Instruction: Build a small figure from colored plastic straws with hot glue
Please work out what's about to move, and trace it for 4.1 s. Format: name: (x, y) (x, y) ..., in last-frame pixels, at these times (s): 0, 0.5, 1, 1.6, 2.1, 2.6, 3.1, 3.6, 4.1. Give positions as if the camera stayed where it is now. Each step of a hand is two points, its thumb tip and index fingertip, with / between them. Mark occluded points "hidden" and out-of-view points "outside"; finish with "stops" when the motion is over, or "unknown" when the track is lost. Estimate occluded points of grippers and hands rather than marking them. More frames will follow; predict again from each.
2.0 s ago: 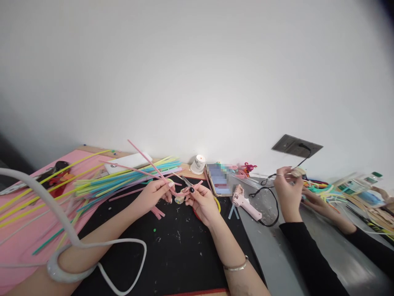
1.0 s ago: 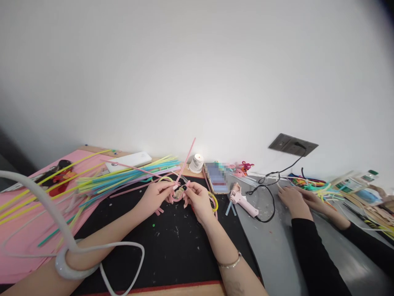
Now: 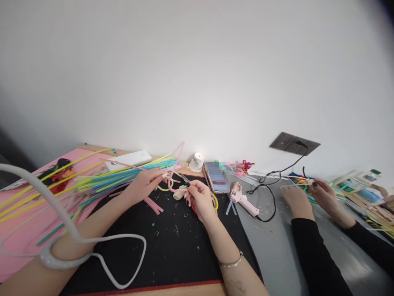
long pink straw: (177, 171) (184, 175) (184, 176) (184, 176) (173, 189) (176, 189) (181, 186) stops
short pink straw piece: (153, 207) (153, 207) (164, 191) (168, 173) (176, 180) (175, 185) (181, 185) (177, 184) (178, 186)
short pink straw piece: (157, 206) (159, 207) (160, 194) (163, 200) stops
left hand: (165, 176)/(167, 184) (153, 206)/(153, 202) (165, 192)/(164, 193) (164, 174)/(171, 175) (170, 177)/(172, 180) (174, 186)/(178, 186) (171, 184)/(176, 184) (173, 186)/(178, 186) (173, 188)/(180, 189)
right hand: (187, 184)/(188, 189) (196, 181)/(195, 181) (196, 182)/(196, 182) (196, 182)/(195, 182) (179, 192)/(181, 189) (183, 186)/(184, 189) (195, 179)/(186, 183) (187, 184)/(186, 186) (187, 185)/(188, 184)

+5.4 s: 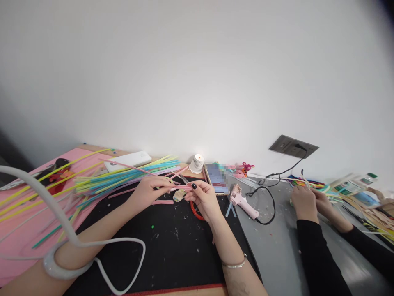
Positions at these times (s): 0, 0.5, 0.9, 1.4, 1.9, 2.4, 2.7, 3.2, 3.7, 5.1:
right hand: (193, 185)/(189, 185) (189, 185)/(187, 186) (189, 186)/(188, 187) (188, 187)/(189, 189) (187, 189)/(189, 191) (187, 190)/(189, 192) (189, 188)/(190, 190) (190, 189)/(190, 190) (188, 190)/(189, 192) (185, 191)/(187, 192)

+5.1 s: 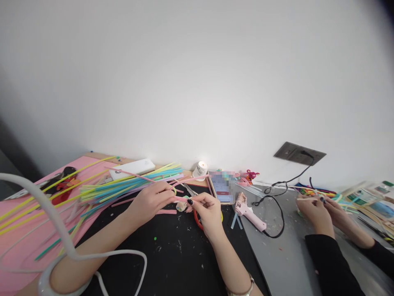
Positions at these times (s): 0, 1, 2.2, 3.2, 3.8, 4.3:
short pink straw piece: (179, 200) (182, 200) (180, 196) (179, 194) (179, 191) (179, 196)
left hand: (174, 196)/(176, 199) (174, 200)/(179, 201) (179, 190)/(179, 190) (176, 188)/(175, 187) (174, 186)/(174, 184) (179, 192)/(180, 192)
right hand: (189, 201)/(190, 202) (193, 201)/(193, 202) (191, 201)/(191, 205) (195, 199)/(188, 197) (200, 196)/(196, 199) (189, 199)/(188, 200)

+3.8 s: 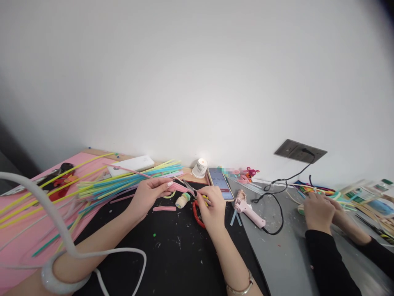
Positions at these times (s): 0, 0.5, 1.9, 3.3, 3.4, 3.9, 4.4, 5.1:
long pink straw: (187, 191) (184, 193) (189, 188) (183, 198) stops
short pink straw piece: (179, 187) (178, 193) (172, 177) (165, 219) stops
left hand: (173, 183)/(173, 181) (179, 189)/(180, 188) (165, 175)/(166, 177) (178, 199)/(184, 197) (178, 197)/(183, 197) (176, 193)/(180, 194) (181, 198)/(181, 195) (180, 198)/(179, 199)
right hand: (200, 193)/(195, 196) (188, 196)/(187, 197) (194, 195)/(195, 198) (188, 199)/(181, 210) (188, 199)/(181, 206) (191, 198)/(186, 198) stops

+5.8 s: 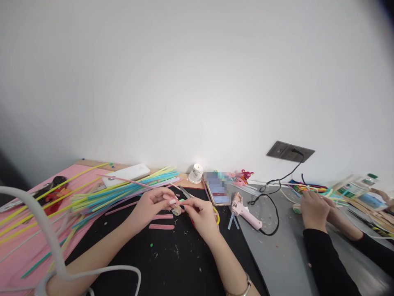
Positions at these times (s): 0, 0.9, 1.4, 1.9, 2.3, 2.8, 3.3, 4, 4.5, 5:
pink hot glue gun: (244, 212) (244, 212) (244, 212) (244, 212) (244, 212) hidden hidden (245, 195) (211, 204) (200, 208)
long pink straw: (179, 202) (190, 232) (179, 211) (189, 236) (190, 225) (190, 210) (182, 190) (177, 199) (176, 200) hidden
left hand: (176, 199)/(175, 198) (179, 200)/(175, 206) (174, 199)/(174, 194) (178, 208)/(177, 204) (177, 199)/(173, 204) (169, 190)/(169, 194) (168, 189)/(166, 192) (171, 205)/(166, 213) (168, 203)/(168, 212) unknown
right hand: (185, 206)/(179, 207) (175, 215)/(178, 216) (180, 207)/(182, 214) (193, 198)/(193, 206) (196, 196)/(193, 201) unknown

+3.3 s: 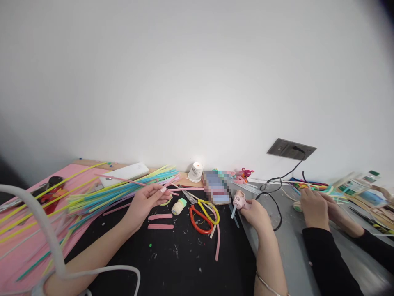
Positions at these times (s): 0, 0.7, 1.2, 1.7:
pink hot glue gun: hidden (245, 193) (210, 202) (200, 206)
long pink straw: (182, 189) (177, 198) (176, 199) hidden
left hand: (167, 188)/(166, 191) (170, 204)/(166, 212) (167, 202)/(167, 211) unknown

